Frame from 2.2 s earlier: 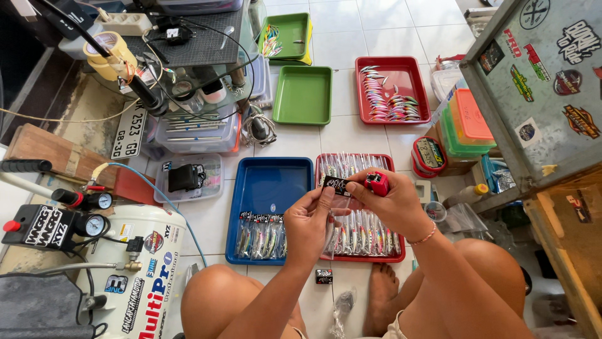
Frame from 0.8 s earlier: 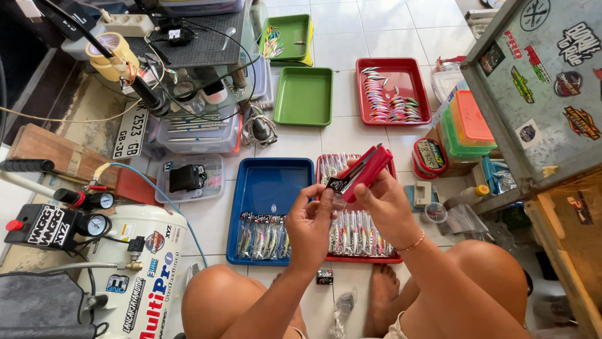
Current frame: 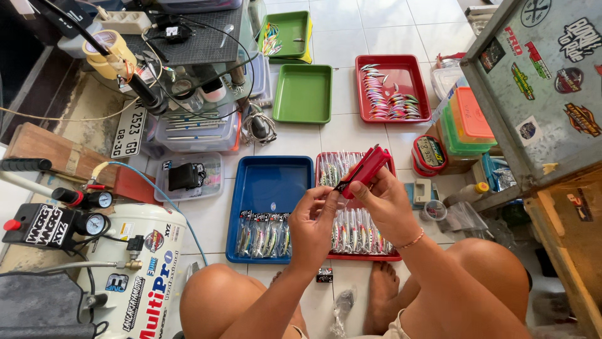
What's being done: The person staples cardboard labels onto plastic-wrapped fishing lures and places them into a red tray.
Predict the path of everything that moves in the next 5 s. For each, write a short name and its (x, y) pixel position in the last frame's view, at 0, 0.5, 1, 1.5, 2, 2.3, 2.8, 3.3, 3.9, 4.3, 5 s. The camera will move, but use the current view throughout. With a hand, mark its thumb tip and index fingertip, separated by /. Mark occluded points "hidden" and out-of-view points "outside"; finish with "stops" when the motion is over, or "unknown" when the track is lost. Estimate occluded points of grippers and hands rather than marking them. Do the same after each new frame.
red stapler: (365, 170) (374, 174) (334, 237) (368, 233) (374, 232) (380, 233) (395, 228) (358, 196) (321, 276) (326, 248) (378, 187)
fishing lure in clear bag: (334, 217) (329, 210) (294, 201) (255, 222) (247, 228) (241, 236) stops
black cardboard label: (340, 186) (335, 182) (291, 175) (263, 198) (248, 210) (244, 215) stops
pink fishing lure in clear bag: hidden hidden hidden hidden hidden (367, 236) (383, 224) (324, 203) (309, 203) (310, 204) (334, 227)
black cardboard label: hidden hidden hidden hidden hidden hidden hidden hidden (319, 277) (318, 251) (347, 192)
left hand: (336, 196)/(335, 190) (315, 187)/(331, 192) (292, 199)/(299, 198) (255, 229)/(258, 226) (258, 243)/(244, 234) (293, 226)/(296, 232) (319, 180)/(327, 190) (326, 169)/(332, 162) (307, 177)/(310, 175) (303, 175)/(305, 171) (349, 204)/(349, 202)
right hand: (355, 184)/(354, 170) (346, 180)/(350, 177) (331, 247)/(332, 238) (357, 237)/(372, 233) (356, 240)/(374, 238) (360, 241)/(373, 243) (379, 225)/(380, 230) (338, 193)/(334, 197) (333, 274)/(328, 275) (322, 256)/(322, 246) (348, 191)/(348, 185)

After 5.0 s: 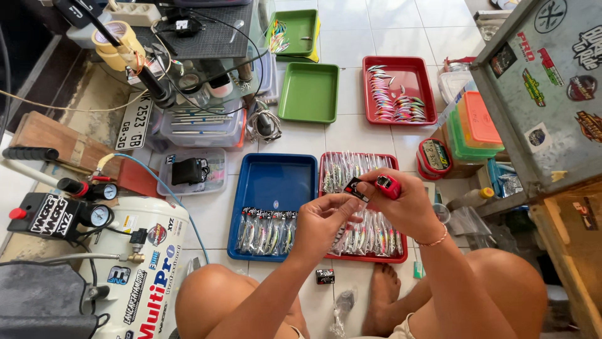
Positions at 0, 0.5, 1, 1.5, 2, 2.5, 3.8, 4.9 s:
red stapler: (388, 186) (386, 190) (390, 182) (386, 183) (386, 184) (385, 184) (381, 162) (385, 180)
pink fishing lure in clear bag: (342, 224) (342, 229) (343, 222) (342, 222) (341, 223) (340, 224) (338, 217) (337, 212)
black cardboard label: (357, 189) (358, 193) (348, 184) (346, 184) (346, 185) (345, 185) (343, 185) (342, 181)
left hand: (358, 201)/(358, 199) (354, 198)/(361, 201) (344, 190)/(352, 193) (341, 189)/(349, 190) (338, 191)/(345, 189) (336, 191)/(344, 189) (332, 192)/(333, 189) (332, 188)/(333, 188)
right hand: (357, 189)/(357, 183) (359, 189)/(359, 184) (362, 185)/(364, 179) (360, 185)/(362, 180) (358, 186)/(360, 183) (357, 186)/(359, 184) (384, 171)/(362, 150) (367, 173)/(366, 169)

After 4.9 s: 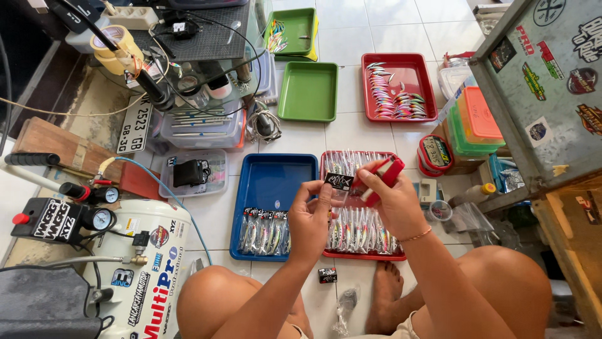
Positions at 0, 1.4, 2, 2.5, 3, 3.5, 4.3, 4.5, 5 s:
red stapler: (383, 179) (383, 212) (375, 240) (342, 201) (325, 273) (326, 274) (404, 138) (428, 148) (384, 167)
pink fishing lure in clear bag: (334, 212) (273, 217) (254, 231) (249, 231) stops
black cardboard label: (339, 181) (276, 196) (255, 215) (252, 210) stops
multicolored fishing lure in clear bag: hidden hidden (368, 239) (327, 190) (307, 185) (313, 189) (328, 180) (337, 188) (335, 201)
black cardboard label: hidden hidden hidden hidden (321, 275) (322, 277) (371, 138) (388, 149) (347, 171)
left hand: (329, 188)/(331, 188) (281, 214)/(273, 210) (258, 236)/(250, 232) (330, 174)/(328, 171) (303, 160)/(310, 159) (308, 166)/(312, 165) (332, 158)/(334, 156) (346, 167)/(346, 167) (342, 181)/(342, 180)
right hand: (365, 172)/(364, 168) (371, 218)/(376, 223) (360, 249)/(372, 247) (321, 209)/(331, 196) (326, 275)/(327, 269) (331, 273)/(330, 273) (376, 138)/(378, 133) (393, 143)/(397, 137) (350, 164)/(351, 160)

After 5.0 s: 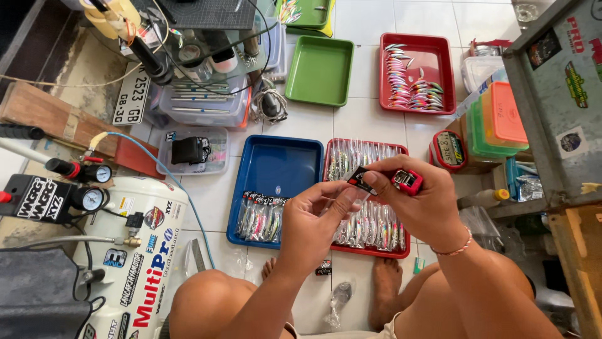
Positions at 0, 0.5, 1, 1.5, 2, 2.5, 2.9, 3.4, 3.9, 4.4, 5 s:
red stapler: (406, 181) (400, 181) (401, 179) (395, 180) (396, 182) (396, 182) (399, 176) (393, 155) (385, 168) (384, 168) (374, 177)
multicolored fishing lure in clear bag: (346, 212) (349, 224) (344, 217) (340, 222) (341, 222) (341, 222) (336, 215) (339, 214) (344, 218) (346, 219) (299, 190)
black cardboard label: (363, 180) (363, 183) (352, 175) (348, 177) (350, 178) (351, 178) (343, 175) (348, 177) (354, 183) (357, 185) (299, 162)
left hand: (357, 192)/(356, 188) (360, 188)/(364, 190) (346, 184)/(348, 181) (336, 184)/(341, 181) (340, 185)/(344, 182) (339, 185)/(342, 184) (330, 184)/(333, 180) (335, 187)/(337, 182) (347, 191)/(348, 184) (351, 194)/(353, 189) (297, 158)/(305, 166)
right hand: (367, 172)/(369, 167) (364, 175)/(364, 169) (367, 180)/(368, 175) (363, 183)/(363, 176) (366, 183)/(365, 177) (364, 183)/(366, 181) (406, 147)/(382, 151) (411, 144)/(378, 142) (374, 187)/(377, 152) (370, 185)/(374, 158) (357, 181)/(363, 189)

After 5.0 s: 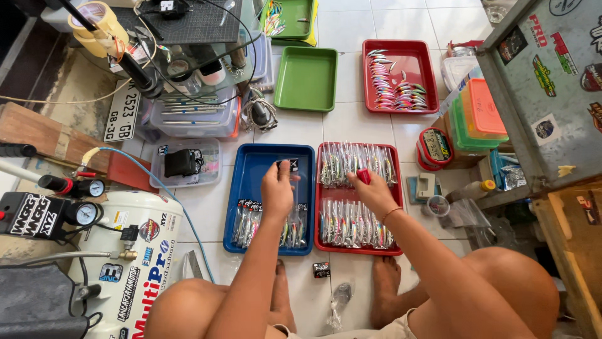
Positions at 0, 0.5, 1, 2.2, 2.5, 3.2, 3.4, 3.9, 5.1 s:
red stapler: (363, 176) (388, 230) (391, 231) (349, 220) (322, 258) (332, 217) (383, 157) (391, 177) (383, 177)
multicolored fishing lure in clear bag: (290, 191) (260, 224) (260, 227) hidden hidden hidden hidden hidden hidden
black cardboard label: (289, 165) (262, 205) (262, 207) hidden hidden hidden hidden hidden hidden
green fishing lure in clear bag: hidden (380, 227) (382, 230) (319, 179) (302, 180) (304, 185) (315, 191) (343, 212) (337, 214)
black cardboard label: (321, 269) (321, 269) (321, 269) (321, 269) (321, 269) (323, 218) (351, 155) (358, 178) (343, 176)
left hand: (286, 161)/(294, 169) (266, 203)/(263, 204) (290, 233)/(286, 227) (316, 164)/(325, 159) (296, 160)/(305, 152) (299, 158)/(305, 151) (317, 166)/(321, 162) (354, 193)/(357, 188) (333, 183)/(335, 179)
right hand: (347, 181)/(353, 188) (378, 234)/(391, 234) (383, 236)/(396, 234) (328, 204)/(328, 202) (316, 260)/(316, 255) (318, 223)/(321, 217) (355, 155)/(352, 149) (364, 175)/(364, 170) (357, 176)/(358, 171)

